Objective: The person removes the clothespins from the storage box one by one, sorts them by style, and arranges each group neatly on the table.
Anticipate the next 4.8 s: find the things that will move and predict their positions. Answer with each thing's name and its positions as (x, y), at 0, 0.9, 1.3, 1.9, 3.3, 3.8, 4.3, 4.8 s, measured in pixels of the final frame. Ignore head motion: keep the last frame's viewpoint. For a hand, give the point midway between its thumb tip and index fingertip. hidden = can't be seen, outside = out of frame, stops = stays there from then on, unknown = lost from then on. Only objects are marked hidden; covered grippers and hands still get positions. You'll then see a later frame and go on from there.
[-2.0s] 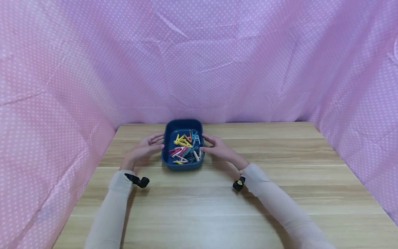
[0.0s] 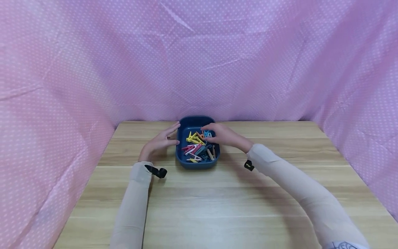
yellow clothespin: (190, 136) (190, 136) (189, 137) (189, 139) (211, 127) (226, 128) (226, 138) (229, 140)
right hand: (201, 135) (187, 138) (187, 138) (188, 141) (209, 129) (225, 131) (227, 140) (231, 144)

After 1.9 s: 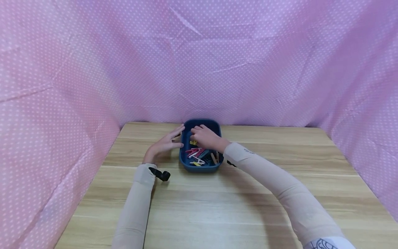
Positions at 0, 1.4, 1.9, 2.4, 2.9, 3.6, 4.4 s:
yellow clothespin: (193, 141) (216, 130) (231, 131) (231, 141) (233, 144) (231, 142) (229, 141)
right hand: (192, 143) (214, 131) (230, 134) (231, 144) (236, 148) (235, 148) (231, 142)

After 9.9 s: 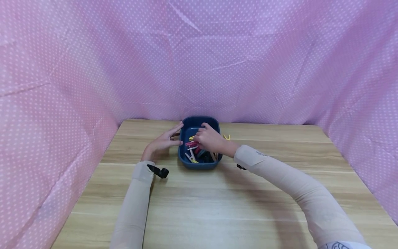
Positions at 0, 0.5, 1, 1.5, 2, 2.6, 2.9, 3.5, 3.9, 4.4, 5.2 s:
red clothespin: (192, 144) (191, 142) (192, 141) (196, 140) (199, 136) (202, 132) (201, 134) (200, 135) (199, 138) (201, 141) (204, 142)
right hand: (194, 144) (193, 143) (195, 142) (194, 141) (198, 139) (206, 136) (206, 137) (201, 137) (199, 138) (201, 139) (201, 142)

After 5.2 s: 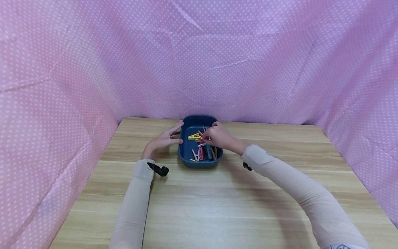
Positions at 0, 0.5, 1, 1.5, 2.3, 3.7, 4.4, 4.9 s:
red clothespin: (204, 140) (198, 144) (198, 148) (199, 155) (205, 148) (203, 154) (206, 153) (206, 146)
right hand: (201, 141) (200, 146) (201, 149) (205, 154) (210, 151) (210, 155) (213, 155) (209, 148)

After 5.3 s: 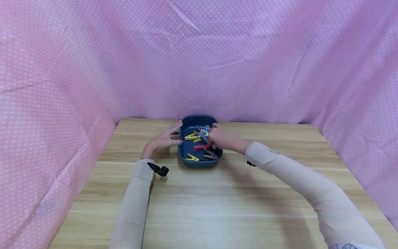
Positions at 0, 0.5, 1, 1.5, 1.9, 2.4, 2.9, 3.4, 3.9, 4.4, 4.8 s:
red clothespin: (208, 145) (208, 140) (218, 129) (234, 129) (236, 135) (236, 137) (234, 138) (233, 137) (231, 136) hidden hidden
right hand: (211, 143) (211, 140) (221, 131) (236, 133) (238, 139) (236, 142) (235, 142) (235, 141) (232, 139) (219, 132) (206, 144)

